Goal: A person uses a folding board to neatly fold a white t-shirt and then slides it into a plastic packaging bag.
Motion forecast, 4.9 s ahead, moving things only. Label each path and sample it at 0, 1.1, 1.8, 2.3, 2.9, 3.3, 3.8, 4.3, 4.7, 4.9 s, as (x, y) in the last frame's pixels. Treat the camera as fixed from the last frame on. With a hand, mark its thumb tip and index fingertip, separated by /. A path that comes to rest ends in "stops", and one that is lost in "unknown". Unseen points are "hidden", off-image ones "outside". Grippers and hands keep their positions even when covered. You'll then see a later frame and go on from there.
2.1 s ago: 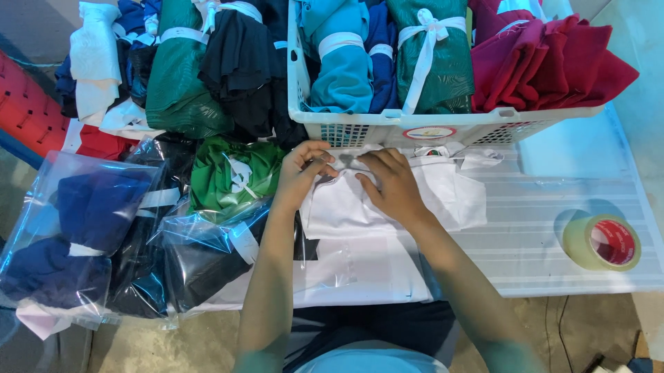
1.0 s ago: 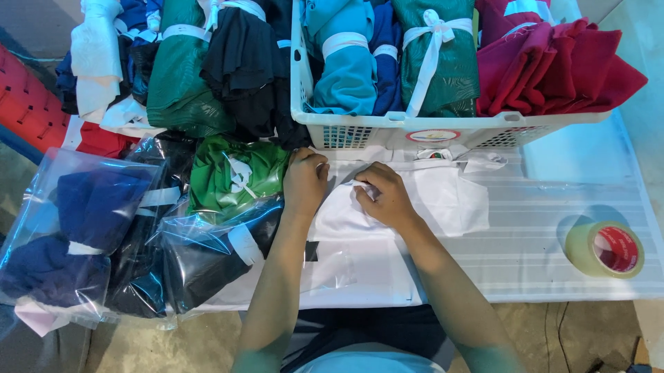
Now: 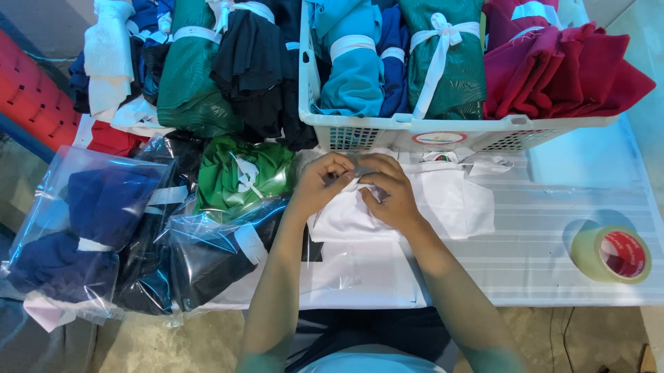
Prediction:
left hand: (350, 175)/(353, 170) (331, 159)/(329, 159) (345, 166)/(345, 151) (338, 160)/(344, 157) (329, 168)/(329, 168) (339, 165)/(335, 156) (334, 159)/(331, 149) (323, 153)/(325, 151) (334, 169)/(327, 164) (334, 170)/(329, 171)
right hand: (360, 183)/(359, 183) (368, 193)/(371, 186) (367, 185)/(360, 180) (367, 190)/(359, 183) (380, 205)/(366, 208) (378, 204)/(365, 205) (370, 186)/(362, 186) (371, 190)/(366, 190) (373, 198)/(368, 191) (372, 197)/(364, 182)

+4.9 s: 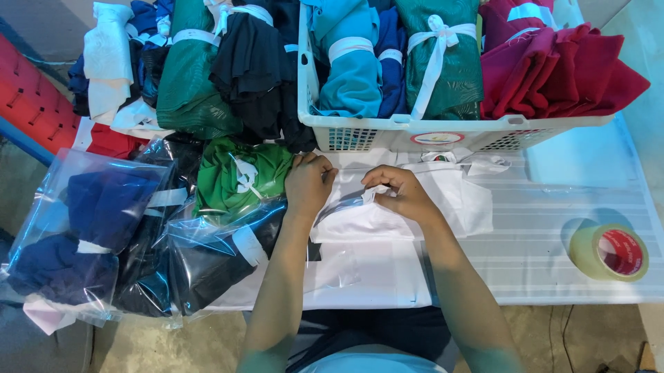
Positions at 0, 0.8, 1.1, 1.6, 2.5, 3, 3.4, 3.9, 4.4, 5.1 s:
left hand: (335, 171)/(329, 172) (351, 178)/(348, 160) (326, 158)/(329, 154) (341, 185)/(340, 177) (343, 175)/(351, 168) (358, 199)/(360, 162) (372, 222)/(387, 216) (369, 218)/(380, 211) (363, 208)/(371, 201) (367, 203)/(368, 178)
right hand: (373, 198)/(364, 183) (374, 192)/(361, 191) (381, 201)/(369, 195) (381, 211)/(371, 214) (385, 205)/(368, 203) (362, 181)/(359, 172) (379, 168)/(373, 162) (377, 177)/(371, 168) (377, 176)/(376, 175) (386, 179)/(381, 178)

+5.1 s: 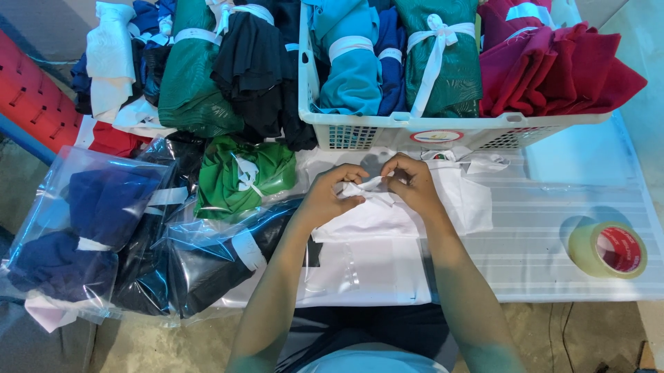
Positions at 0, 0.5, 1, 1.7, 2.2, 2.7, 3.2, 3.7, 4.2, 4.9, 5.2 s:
left hand: (366, 200)/(367, 175) (369, 227)/(381, 214) (350, 186)/(359, 169) (368, 200)/(368, 181) (373, 223)/(379, 216) (357, 197)/(363, 189) (367, 204)/(373, 192) (375, 228)/(382, 221) (366, 214)/(372, 207) (364, 194)/(369, 179) (347, 178)/(346, 170)

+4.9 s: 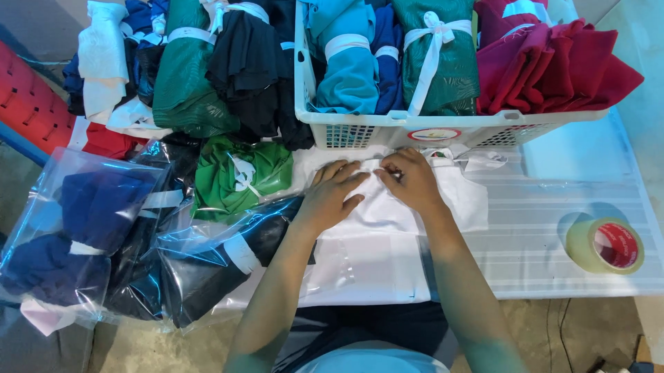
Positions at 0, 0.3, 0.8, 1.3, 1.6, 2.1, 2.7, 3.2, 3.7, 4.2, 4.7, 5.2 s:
stack of white fabric pieces: (396, 202) (395, 202) (390, 192) (389, 191) (389, 189) (390, 191) (392, 180) (387, 182) (383, 181) (378, 197) (369, 196) (367, 199)
white cloth tie strip: (483, 160) (483, 160) (483, 160) (483, 160) (483, 160) (483, 160) (483, 160) (483, 160) (483, 160) (483, 160) (483, 160) (458, 163)
black thread snips: (438, 155) (438, 155) (438, 155) (438, 155) (438, 155) (438, 155) (438, 155) (438, 155) (438, 155) (438, 155) (466, 198) (496, 207)
left hand: (362, 193)/(367, 178) (344, 177)/(343, 169) (365, 226)/(367, 209) (352, 223)/(356, 214) (349, 222)/(356, 212) (351, 208)/(358, 197) (344, 182)/(358, 171) (382, 186)/(381, 165) (382, 190)/(385, 169) (388, 213)/(380, 189) (383, 205)/(380, 201) (382, 205)/(382, 194)
right hand: (379, 170)/(382, 166) (387, 168)/(388, 169) (384, 194)/(391, 191) (403, 230)/(402, 217) (419, 218)/(407, 216) (424, 203)/(411, 197) (383, 203)/(382, 196) (383, 220)/(381, 208) (384, 209)/(375, 200) (379, 183)/(376, 154) (450, 153)/(456, 152) (455, 155)/(456, 152)

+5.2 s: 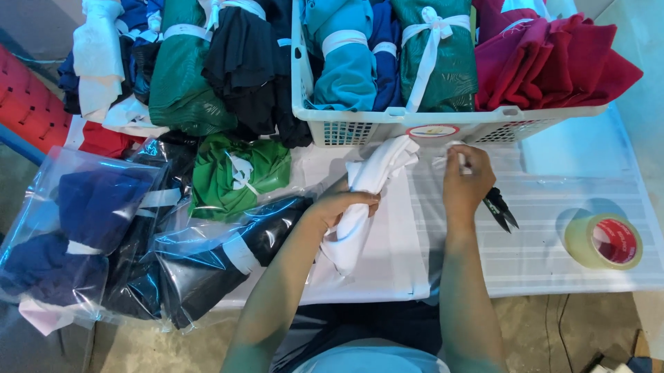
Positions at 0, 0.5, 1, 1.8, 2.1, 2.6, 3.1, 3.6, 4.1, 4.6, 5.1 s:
stack of white fabric pieces: (363, 195) (352, 192) (348, 191) (355, 192) (353, 199) (354, 196) (357, 196) (360, 192) (363, 191) stops
white cloth tie strip: (454, 159) (397, 192) (395, 190) (400, 174) (349, 178) (356, 179) (361, 177) (365, 172) (368, 173) (374, 175) (373, 177)
left hand: (378, 201)/(378, 190) (354, 196)/(366, 185) (357, 192)/(364, 185) (364, 180)/(361, 173) (370, 177)/(362, 160) (381, 209)/(376, 172) (357, 148)/(359, 159) (349, 156)/(359, 157) (350, 157)/(359, 162) (358, 175)/(360, 166) (354, 173)/(358, 162)
right hand: (452, 151)/(453, 148) (408, 186)/(398, 171) (407, 175)/(403, 172) (414, 160)/(408, 157) (363, 165)/(354, 161) (376, 174)/(374, 165) (373, 175)/(379, 173) (378, 164)/(378, 169) (377, 164)/(375, 168) (377, 170)/(371, 166) (376, 173)/(368, 166)

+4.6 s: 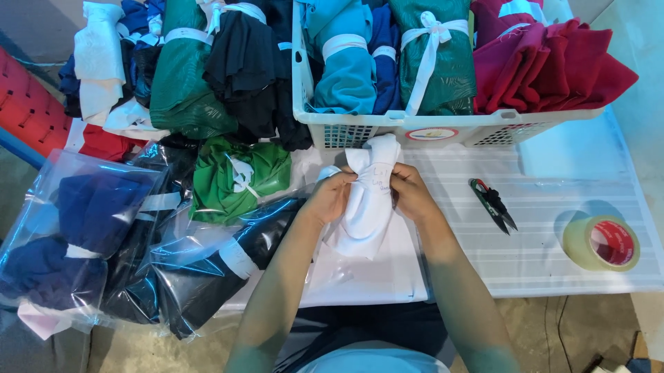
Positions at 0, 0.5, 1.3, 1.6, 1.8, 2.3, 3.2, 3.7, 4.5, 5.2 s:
stack of white fabric pieces: (368, 195) (367, 195) (353, 196) (356, 195) (364, 195) (381, 202) (371, 202) (362, 201) (375, 202) (380, 208)
white cloth tie strip: (375, 178) (374, 179) (357, 190) (358, 184) (364, 184) (388, 186) (373, 171) (358, 165) (375, 166) (361, 176)
left hand: (358, 178)/(361, 169) (354, 176)/(358, 165) (360, 169)/(353, 162) (363, 170)/(351, 164) (364, 168)/(355, 159) (396, 212)/(395, 167) (356, 162)/(366, 171) (338, 147)/(348, 156) (353, 157)/(350, 159) (371, 177)/(373, 172)
right hand: (378, 173)/(372, 169) (376, 175)/(369, 169) (366, 177)/(355, 165) (369, 172)/(359, 187) (374, 176)/(377, 195) (376, 177)/(388, 192) (372, 176)/(377, 177) (375, 171)/(375, 174) (384, 164)/(386, 166) (376, 168)/(368, 161)

